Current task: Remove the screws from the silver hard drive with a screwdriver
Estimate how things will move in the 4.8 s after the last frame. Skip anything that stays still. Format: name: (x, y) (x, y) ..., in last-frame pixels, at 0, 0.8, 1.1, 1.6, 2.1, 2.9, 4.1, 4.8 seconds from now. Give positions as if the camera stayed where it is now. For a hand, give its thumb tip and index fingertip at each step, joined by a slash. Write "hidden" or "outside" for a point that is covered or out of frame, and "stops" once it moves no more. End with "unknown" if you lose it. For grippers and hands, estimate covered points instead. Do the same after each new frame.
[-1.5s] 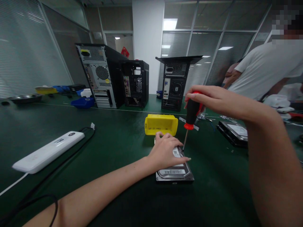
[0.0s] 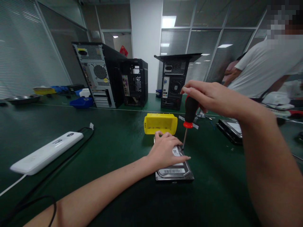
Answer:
red and black screwdriver: (189, 119) (195, 121) (196, 121) (191, 120) (195, 122) hidden hidden (192, 121)
right hand: (184, 91)/(184, 98) (196, 89)/(192, 101) (188, 96)/(185, 98) (185, 99)/(185, 101) (195, 91)/(189, 104) unknown

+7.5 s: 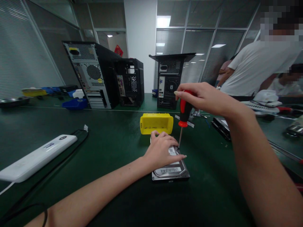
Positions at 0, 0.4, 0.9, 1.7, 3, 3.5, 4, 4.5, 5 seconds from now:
right hand: (176, 96)/(177, 101) (184, 94)/(185, 102) (181, 91)/(179, 102) (179, 96)/(174, 95) (177, 96)/(200, 107) (185, 95)/(183, 98) (183, 96)/(180, 95) (180, 99)/(173, 88) (178, 99)/(178, 97)

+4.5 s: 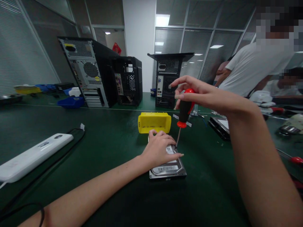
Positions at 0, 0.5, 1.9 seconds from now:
right hand: (178, 98)/(171, 88) (175, 98)/(176, 97) (176, 94)/(175, 93)

